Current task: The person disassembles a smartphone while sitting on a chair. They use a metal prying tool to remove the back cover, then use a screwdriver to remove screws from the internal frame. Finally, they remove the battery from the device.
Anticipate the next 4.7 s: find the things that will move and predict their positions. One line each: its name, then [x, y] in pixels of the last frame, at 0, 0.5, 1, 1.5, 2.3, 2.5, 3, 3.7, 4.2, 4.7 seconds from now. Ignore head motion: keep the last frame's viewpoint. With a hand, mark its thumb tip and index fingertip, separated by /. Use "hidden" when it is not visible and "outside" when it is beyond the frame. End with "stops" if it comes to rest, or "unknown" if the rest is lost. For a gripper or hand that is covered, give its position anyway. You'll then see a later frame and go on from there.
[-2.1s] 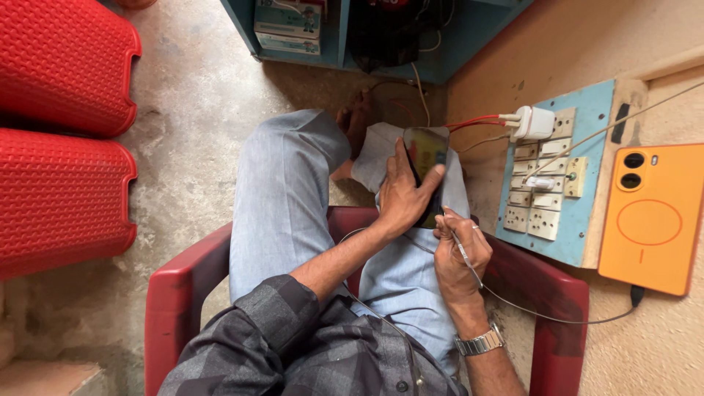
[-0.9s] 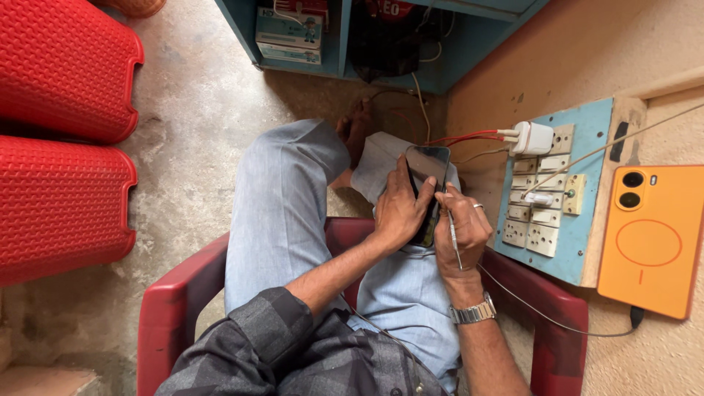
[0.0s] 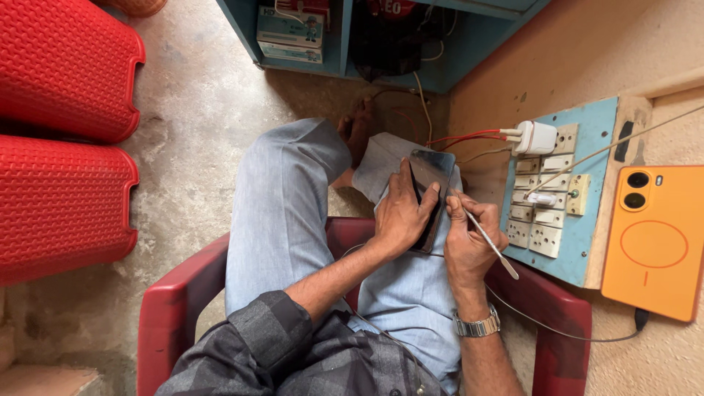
black smartphone: [430, 198] [430, 198] [432, 197] [433, 198] [431, 198] [433, 196] [439, 203] [442, 245] [448, 246] [445, 205]
metal prying tool: [487, 239] [475, 234] [489, 234] [496, 229] [505, 178] [518, 171] [557, 218] [514, 282] [521, 292] [509, 290]
left hand: [437, 188]/[401, 157] [439, 189]/[402, 157] [450, 208]/[402, 158] [451, 208]/[402, 157] [445, 217]/[407, 154] [443, 221]/[414, 153] [421, 234]/[440, 168] [414, 268]/[479, 219] [412, 267]/[482, 220] [432, 235]/[405, 151]
right hand: [451, 198]/[462, 207] [449, 192]/[461, 201] [456, 194]/[466, 202] [461, 187]/[469, 198] [473, 165]/[478, 174] [469, 169]/[476, 176] [506, 193]/[505, 190] [472, 248]/[463, 228] [476, 266]/[469, 232] [469, 255]/[479, 233]

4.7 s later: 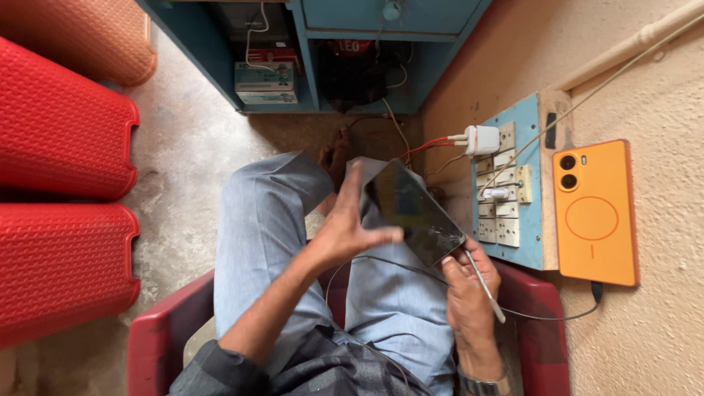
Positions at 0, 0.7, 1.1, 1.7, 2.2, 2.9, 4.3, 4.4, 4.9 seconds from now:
black smartphone: [415, 211] [393, 214] [391, 214] [392, 211] [395, 212] [396, 212] [393, 209] [393, 210] [396, 215]
metal prying tool: [484, 284] [417, 262] [432, 268] [452, 293] [467, 297] [473, 286] [440, 261] [438, 265] [439, 194]
left hand: [400, 237]/[367, 165] [411, 211]/[352, 182] [410, 213]/[352, 175] [418, 213]/[359, 173] [417, 211]/[362, 173] [419, 213]/[365, 172] [411, 242]/[362, 183] [415, 247]/[363, 184] [410, 255]/[369, 188]
right hand: [442, 255]/[450, 233] [412, 264]/[426, 244] [414, 268]/[427, 260] [437, 261]/[438, 254] [428, 271]/[430, 257] [429, 264]/[428, 256] [409, 235]/[413, 226] [408, 236]/[411, 226] [413, 182]/[415, 178]

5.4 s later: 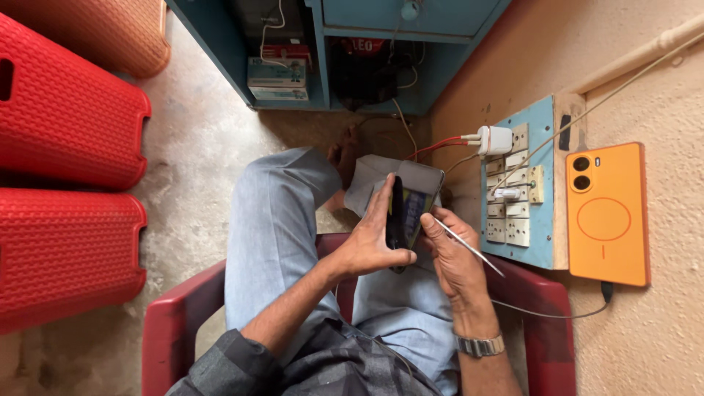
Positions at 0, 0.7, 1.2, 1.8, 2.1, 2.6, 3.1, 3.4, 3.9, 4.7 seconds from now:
black smartphone: [403, 218] [385, 210] [363, 198] [338, 195] [338, 189] [347, 186] [356, 196] [374, 205] [366, 230] [331, 224]
dark phone back cover: [424, 215] [407, 219] [414, 216] [417, 142] outside outside outside stops
metal prying tool: [468, 246] [472, 247] [488, 251] [509, 179] outside outside outside [405, 152] [454, 270] [414, 274]
left hand: [410, 258]/[386, 174] [372, 247]/[388, 179] [341, 212]/[373, 201] [317, 204]/[360, 180] [320, 197]/[359, 176] [329, 207]/[366, 180] [337, 217]/[367, 180] [353, 229]/[375, 208] [319, 223]/[331, 191] [297, 182]/[354, 175]
right hand: [426, 219]/[420, 205] [429, 217]/[420, 202] [440, 217]/[433, 201] [452, 144]/[438, 123] outside outside outside [364, 159]/[365, 136] [417, 238]/[413, 220] [386, 250]/[379, 229]

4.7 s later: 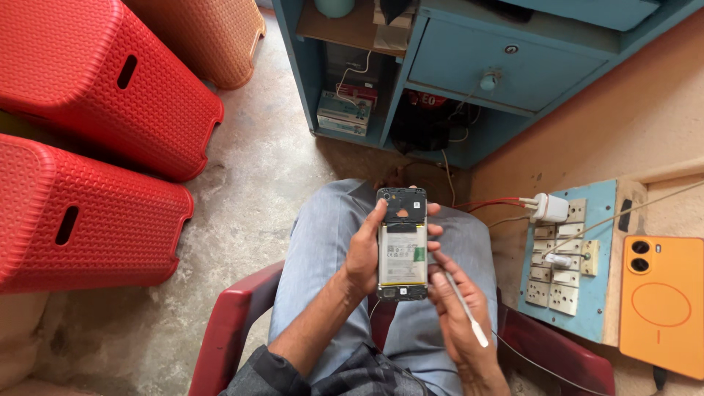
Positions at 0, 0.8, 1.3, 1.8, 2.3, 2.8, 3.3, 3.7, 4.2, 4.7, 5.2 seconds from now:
black smartphone: [401, 243] [383, 222] [384, 216] [384, 221] [388, 227] [389, 232] stops
metal prying tool: [464, 306] outside hidden hidden hidden hidden hidden hidden outside stops
small silver screwdriver: outside outside [443, 10] [431, 123] [421, 222] [410, 216] [414, 226] stops
left hand: [379, 199]/[430, 203] [361, 178]/[408, 190] [363, 177]/[410, 189] [363, 179]/[406, 186] [370, 184]/[412, 191] [374, 188]/[416, 190] [373, 188]/[414, 187] [381, 195]/[414, 192] stops
right hand: [441, 277]/[434, 257] outside unknown

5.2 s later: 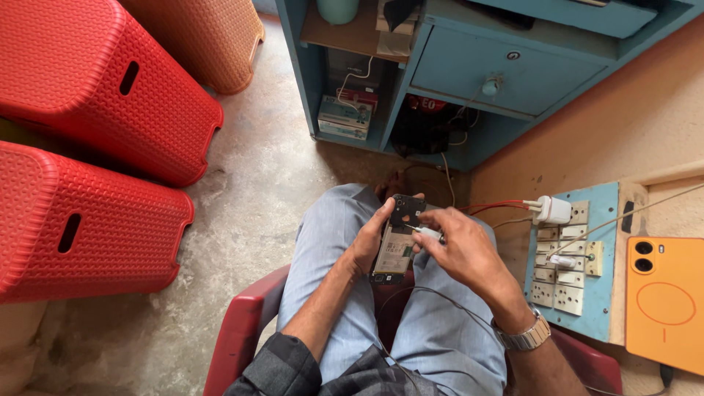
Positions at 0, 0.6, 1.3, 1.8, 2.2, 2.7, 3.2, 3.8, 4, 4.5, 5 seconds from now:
small silver screwdriver: [428, 233] [443, 213] hidden hidden [436, 210] [429, 210] stops
left hand: [388, 200]/[421, 200] [384, 191]/[421, 191] [386, 188]/[422, 188] [379, 184]/[416, 182] [377, 184]/[419, 183] [378, 186]/[418, 184] [386, 190]/[417, 185] stops
right hand: [420, 231]/[422, 218] [434, 212]/[437, 198] outside unknown

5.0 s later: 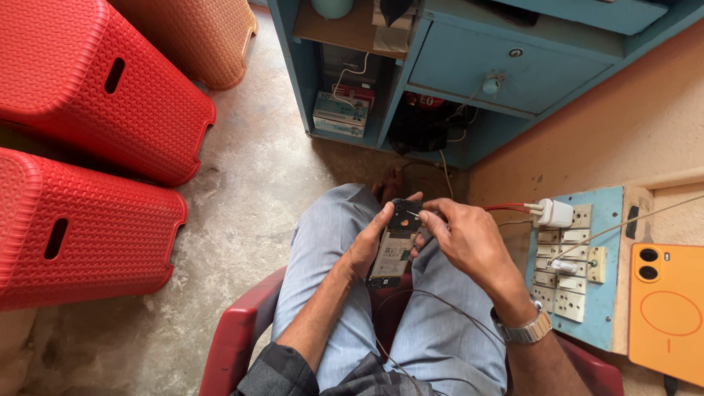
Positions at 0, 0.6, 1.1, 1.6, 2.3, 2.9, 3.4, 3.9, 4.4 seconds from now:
small silver screwdriver: [429, 220] [487, 103] hidden hidden [453, 227] [450, 227] [443, 221] stops
left hand: [387, 202]/[420, 197] [376, 193]/[417, 188] [384, 198]/[424, 197] [377, 191]/[416, 189] [378, 196]/[419, 194] [379, 200]/[418, 196] [389, 206]/[417, 194] [387, 202]/[416, 195] [386, 200]/[417, 193]
right hand: [422, 220]/[429, 204] [486, 114]/[486, 104] outside unknown

